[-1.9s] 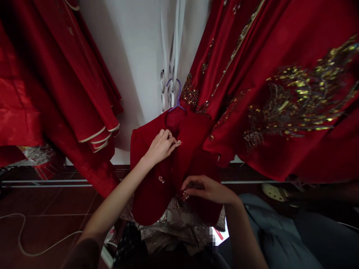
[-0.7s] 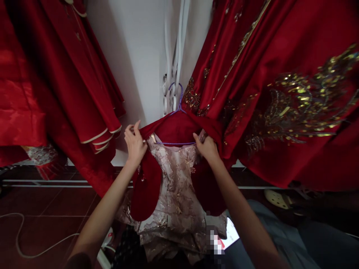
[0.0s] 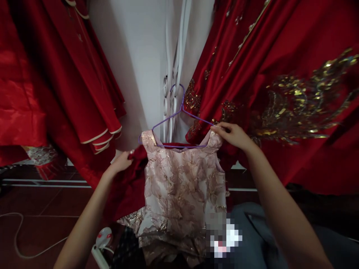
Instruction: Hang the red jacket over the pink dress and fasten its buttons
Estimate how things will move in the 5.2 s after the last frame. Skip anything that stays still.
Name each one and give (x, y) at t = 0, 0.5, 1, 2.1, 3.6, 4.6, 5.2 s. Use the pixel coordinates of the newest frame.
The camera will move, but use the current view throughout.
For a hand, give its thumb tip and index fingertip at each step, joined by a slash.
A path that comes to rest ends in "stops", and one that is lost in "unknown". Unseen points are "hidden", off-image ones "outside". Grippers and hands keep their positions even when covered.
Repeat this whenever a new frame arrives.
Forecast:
red jacket: (130, 183) (128, 194) stops
pink brocade dress: (183, 191) (183, 193) (181, 192) (181, 199) (186, 196) (186, 197) (182, 196)
left hand: (135, 156)/(136, 155) (150, 133)/(150, 129) (136, 139)/(132, 142) (170, 164)/(170, 162) (138, 145)/(139, 145) (135, 144)/(136, 143) (148, 130)/(149, 129)
right hand: (211, 129)/(212, 132) (211, 128)/(210, 126) (225, 132)/(224, 134) (230, 145)/(229, 142) (216, 122)/(216, 122) (217, 122)/(216, 122) (208, 129)/(208, 127)

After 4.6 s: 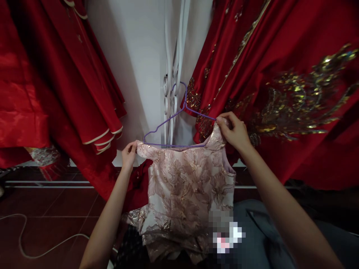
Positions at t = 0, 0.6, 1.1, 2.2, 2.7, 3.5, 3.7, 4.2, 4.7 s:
red jacket: (138, 187) (138, 187) (135, 192) (150, 159) (152, 161) (151, 158) (154, 158) (164, 157) (170, 157)
pink brocade dress: (188, 194) (184, 193) (183, 193) (174, 212) stops
purple wire hanger: (184, 114) (181, 114) (180, 114) (174, 111) stops
left hand: (137, 143)/(138, 142) (149, 129)/(150, 128) (142, 173)/(141, 167) (166, 117)/(161, 123) (165, 122)/(161, 127) (162, 125)/(160, 127) (164, 125)/(161, 127) (166, 128)/(163, 128) (169, 131)/(167, 132)
right hand: (218, 119)/(217, 120) (209, 126)/(208, 125) (208, 126)/(208, 127) (187, 136)/(189, 141) (187, 130)/(190, 127) (230, 129)/(228, 125) (220, 130)/(217, 128) (189, 118)/(192, 122) (181, 145)/(183, 139)

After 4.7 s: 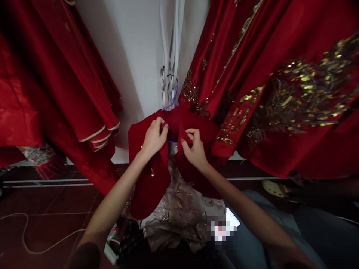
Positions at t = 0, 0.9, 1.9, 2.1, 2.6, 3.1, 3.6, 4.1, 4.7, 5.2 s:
left hand: (168, 126)/(167, 128) (172, 145)/(172, 140) (175, 143)/(175, 138) (173, 142)/(175, 138) (173, 141)/(176, 139) (173, 144)/(176, 140) (173, 154)/(168, 148) (171, 164)/(171, 165) (159, 161)/(157, 164) (151, 155)/(146, 151)
right hand: (181, 141)/(183, 135) (180, 142)/(179, 139) (179, 138)/(176, 134) (178, 140)/(176, 135) (176, 141)/(176, 134) (175, 140)/(178, 135) (188, 164)/(188, 162) (196, 169)/(191, 165) (158, 167)/(163, 159) (158, 160)/(160, 157)

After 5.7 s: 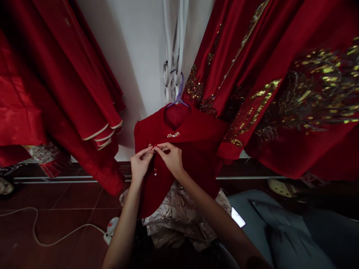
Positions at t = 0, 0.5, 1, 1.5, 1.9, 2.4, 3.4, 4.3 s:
left hand: (155, 153)/(153, 148) (154, 153)/(152, 149) (159, 181)/(160, 174) (165, 177)/(165, 171) (164, 177)/(161, 173) (165, 175)/(163, 174) (165, 176)/(166, 173) (166, 177)/(166, 173)
right hand: (157, 149)/(158, 147) (159, 149)/(158, 147) (177, 174)/(176, 169) (177, 175)/(181, 174) (169, 175)/(170, 171) (171, 171)/(172, 168) stops

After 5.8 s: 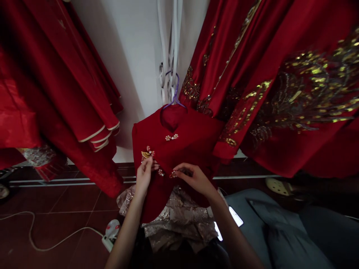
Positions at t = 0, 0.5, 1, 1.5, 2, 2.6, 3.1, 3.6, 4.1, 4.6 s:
red jacket: (175, 157) (175, 157) (175, 156) (175, 159) (175, 159) (176, 159) (177, 162) (177, 127) (178, 130) (141, 162)
pink brocade dress: (177, 217) (177, 217) (177, 217) (177, 217) (177, 217) (177, 217) (177, 217) (177, 217) (177, 190) (183, 189)
left hand: (153, 160)/(155, 160) (150, 152)/(152, 154) (150, 151)/(151, 151) (171, 144)/(170, 142) (175, 142)/(177, 140) (176, 138)/(177, 140) (163, 137)/(163, 139) (145, 122)/(146, 122) (145, 128)/(144, 130) (143, 128)/(140, 133)
right hand: (176, 173)/(173, 172) (175, 175)/(171, 174) (174, 175)/(171, 174) (176, 186)/(173, 185) (185, 190)/(181, 190) (186, 178)/(183, 173) (173, 128)/(188, 118) (194, 129)/(210, 115) (205, 130)/(214, 130) (216, 120)/(210, 121)

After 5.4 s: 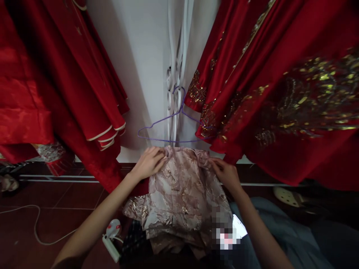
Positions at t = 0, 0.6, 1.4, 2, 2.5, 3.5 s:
pink brocade dress: (184, 194) (186, 195) (186, 194) (186, 194) (187, 195) (192, 196)
left hand: (165, 160)/(165, 160) (181, 156)/(181, 156) (179, 166)/(179, 166) (178, 167)/(178, 167) (177, 168)/(178, 168) (194, 163)/(193, 165)
right hand: (211, 163)/(208, 161) (200, 135)/(197, 135) (237, 134)/(234, 133) (240, 135)/(239, 135) (241, 135)/(241, 135) (213, 121)/(210, 123)

